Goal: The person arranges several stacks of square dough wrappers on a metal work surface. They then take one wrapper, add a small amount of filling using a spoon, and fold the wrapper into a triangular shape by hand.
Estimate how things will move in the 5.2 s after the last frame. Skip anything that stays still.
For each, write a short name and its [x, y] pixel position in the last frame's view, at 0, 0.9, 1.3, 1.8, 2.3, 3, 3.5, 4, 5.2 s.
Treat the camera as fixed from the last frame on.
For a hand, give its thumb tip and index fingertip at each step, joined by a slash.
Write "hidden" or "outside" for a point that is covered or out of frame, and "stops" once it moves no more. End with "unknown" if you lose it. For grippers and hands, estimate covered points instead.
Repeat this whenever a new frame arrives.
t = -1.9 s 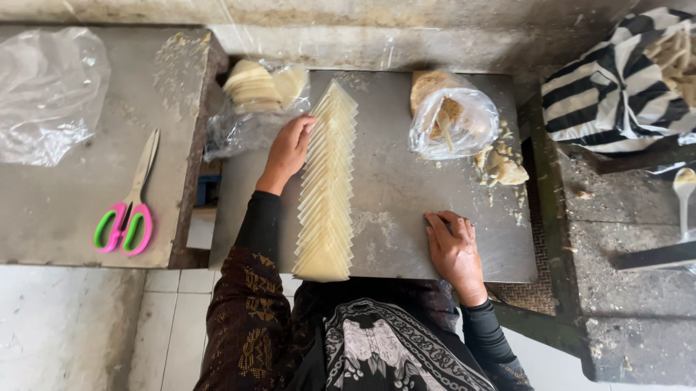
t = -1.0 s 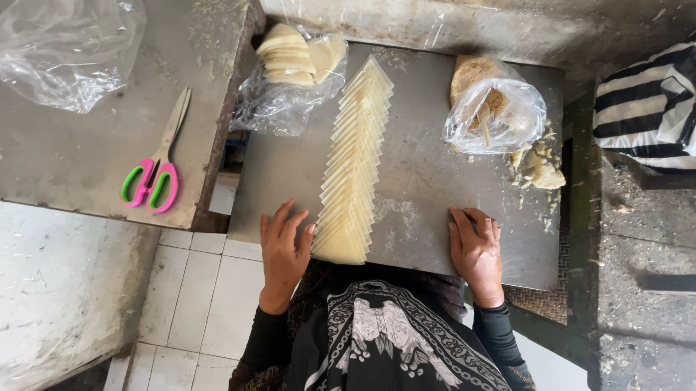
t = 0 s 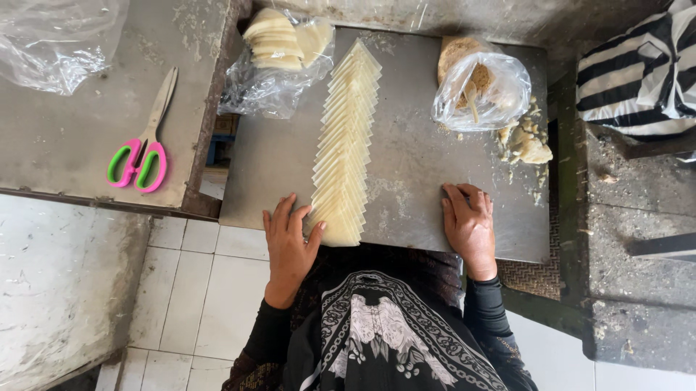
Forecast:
small stack of dough wrappers: [338, 218] [338, 218] [338, 218] [343, 215] [342, 214] [343, 209] [344, 206] [345, 206] [402, 77]
left hand: [323, 223]/[308, 208] [328, 218]/[317, 206] [325, 208]/[311, 195] [328, 203]/[322, 201] [329, 196]/[310, 176] [332, 189]/[325, 188] [331, 188]/[327, 182] [334, 185]/[330, 186] [420, 43]/[413, 39]

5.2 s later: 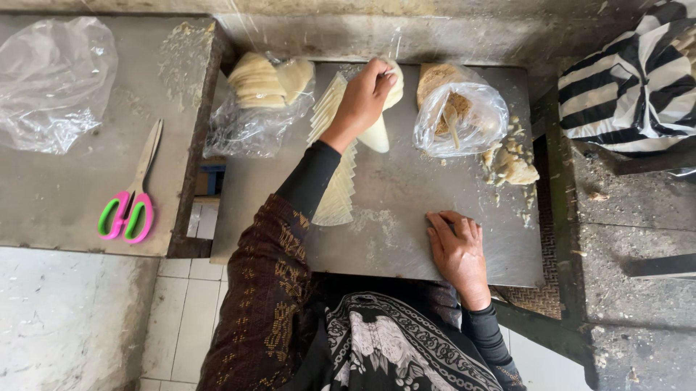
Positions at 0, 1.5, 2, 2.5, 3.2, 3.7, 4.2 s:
single triangular dough wrapper: hidden hidden [391, 201] [377, 224] [372, 227] stops
small filling spoon: [452, 125] [452, 125] [452, 125] [452, 125] [450, 116] [453, 116] [475, 143]
left hand: [394, 77]/[387, 73] [374, 138]/[376, 136] [379, 214]/[381, 209] [357, 230]/[352, 222] [351, 232]/[346, 229] stops
right hand: [431, 229]/[431, 212] [432, 230]/[431, 213] [431, 231]/[432, 213] [469, 172]/[469, 157] [461, 134]/[464, 129] [462, 126]/[465, 122] [490, 163]/[488, 159]

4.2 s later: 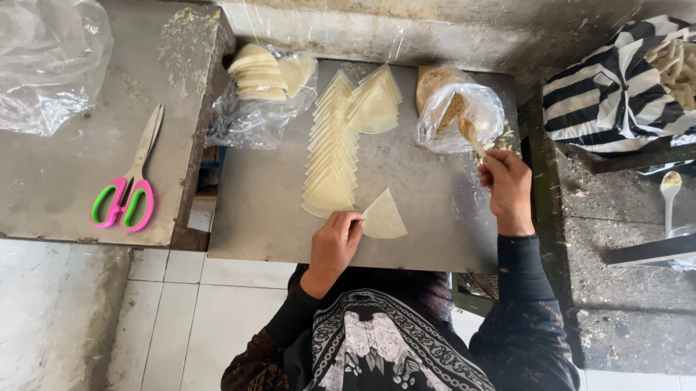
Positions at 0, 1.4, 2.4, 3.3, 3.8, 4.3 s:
small filling spoon: [474, 139] [400, 221] [457, 163] [470, 143] stops
left hand: [361, 222]/[358, 217] [367, 224]/[362, 218] [366, 224]/[362, 218] [372, 227]/[372, 219] stops
right hand: [488, 158]/[486, 154] [432, 231]/[426, 222] [481, 179]/[480, 174] [411, 237]/[406, 227] [407, 228]/[401, 220] [413, 221]/[406, 212]

